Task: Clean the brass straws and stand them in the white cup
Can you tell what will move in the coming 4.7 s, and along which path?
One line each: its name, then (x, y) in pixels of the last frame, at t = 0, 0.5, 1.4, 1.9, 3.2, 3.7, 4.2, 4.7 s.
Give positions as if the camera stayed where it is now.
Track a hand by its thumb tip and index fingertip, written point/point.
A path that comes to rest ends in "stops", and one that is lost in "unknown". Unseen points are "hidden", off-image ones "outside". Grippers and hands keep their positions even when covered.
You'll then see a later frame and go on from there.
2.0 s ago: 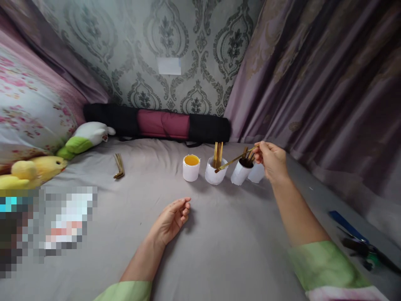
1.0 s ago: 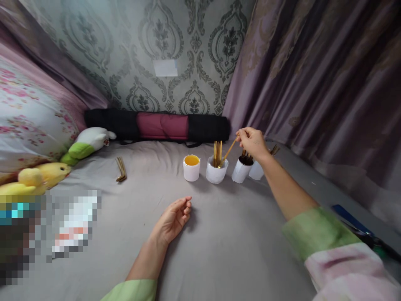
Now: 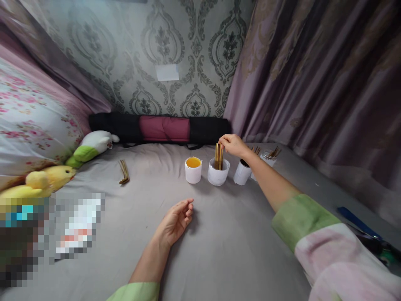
left hand: (189, 203)/(192, 201) (189, 203)/(192, 201) (189, 202)/(192, 200) (190, 202)/(192, 200) (187, 201)/(191, 199) (186, 197)/(187, 196) (163, 180)/(161, 182) (135, 177)/(135, 176)
right hand: (221, 140)/(219, 145) (220, 143)/(218, 148) (222, 142)/(220, 144) (220, 141)/(218, 144) (190, 185)/(188, 190) (191, 189)/(189, 195) stops

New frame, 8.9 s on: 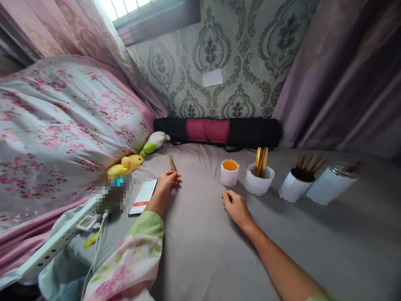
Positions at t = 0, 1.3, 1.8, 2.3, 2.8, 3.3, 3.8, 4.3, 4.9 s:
long thin brass utensil: (175, 167) (187, 175) (197, 176) (203, 178) (203, 172) (211, 169) (221, 173) (230, 179) (230, 182)
left hand: (178, 173)/(177, 173) (192, 186)/(192, 183) (204, 189)/(204, 186) (212, 191)/(211, 188) (209, 192)/(209, 187) (211, 195)/(214, 189) (212, 198)/(217, 192) (213, 201)/(220, 194) (215, 202)/(221, 198)
right hand: (224, 193)/(222, 199) (224, 194)/(221, 199) (223, 193)/(221, 199) (223, 193)/(220, 198) (223, 194)/(220, 198) (224, 193)/(220, 196) (225, 191)/(221, 193) (228, 189)/(223, 188) (225, 190)/(223, 190)

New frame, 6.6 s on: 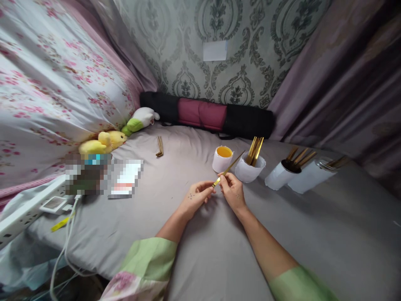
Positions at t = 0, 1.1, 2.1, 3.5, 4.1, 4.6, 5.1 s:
long thin brass utensil: (227, 170) (224, 171) (225, 170) (224, 167) (235, 149) (242, 136) (238, 140)
left hand: (216, 187)/(217, 183) (210, 187)/(214, 183) (208, 187)/(212, 183) (207, 183)/(210, 182) (204, 182)/(207, 180) stops
right hand: (222, 176)/(219, 177) (221, 176)/(218, 176) (239, 155)/(234, 157) (243, 144)/(240, 149) (258, 120)/(254, 128) (265, 108)/(261, 116) (255, 116)/(251, 121)

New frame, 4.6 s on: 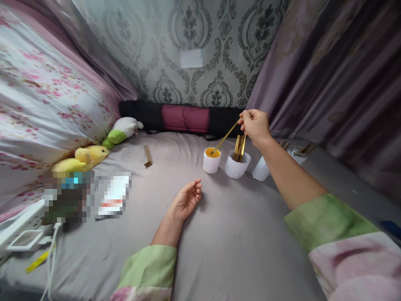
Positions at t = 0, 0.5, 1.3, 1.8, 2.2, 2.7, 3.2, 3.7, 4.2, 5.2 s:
long thin brass utensil: (226, 136) (223, 140) (217, 148) stops
right hand: (242, 109)/(240, 116) (235, 116)/(232, 121) (222, 131)/(218, 134) (219, 134)/(215, 138) (219, 134)/(215, 138) (219, 135)/(215, 137) (220, 136)/(216, 138) (223, 134)/(220, 136) (220, 141)/(216, 145) (208, 176)/(205, 180)

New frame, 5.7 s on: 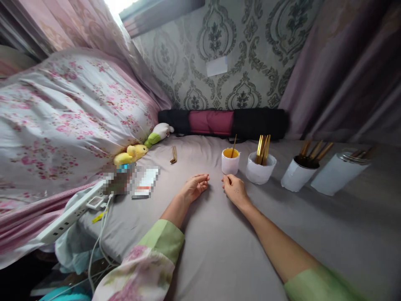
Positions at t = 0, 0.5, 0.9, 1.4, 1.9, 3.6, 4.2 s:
left hand: (209, 177)/(208, 175) (192, 166)/(190, 167) (177, 162)/(176, 161) (171, 160)/(172, 159) (174, 160)/(174, 159) stops

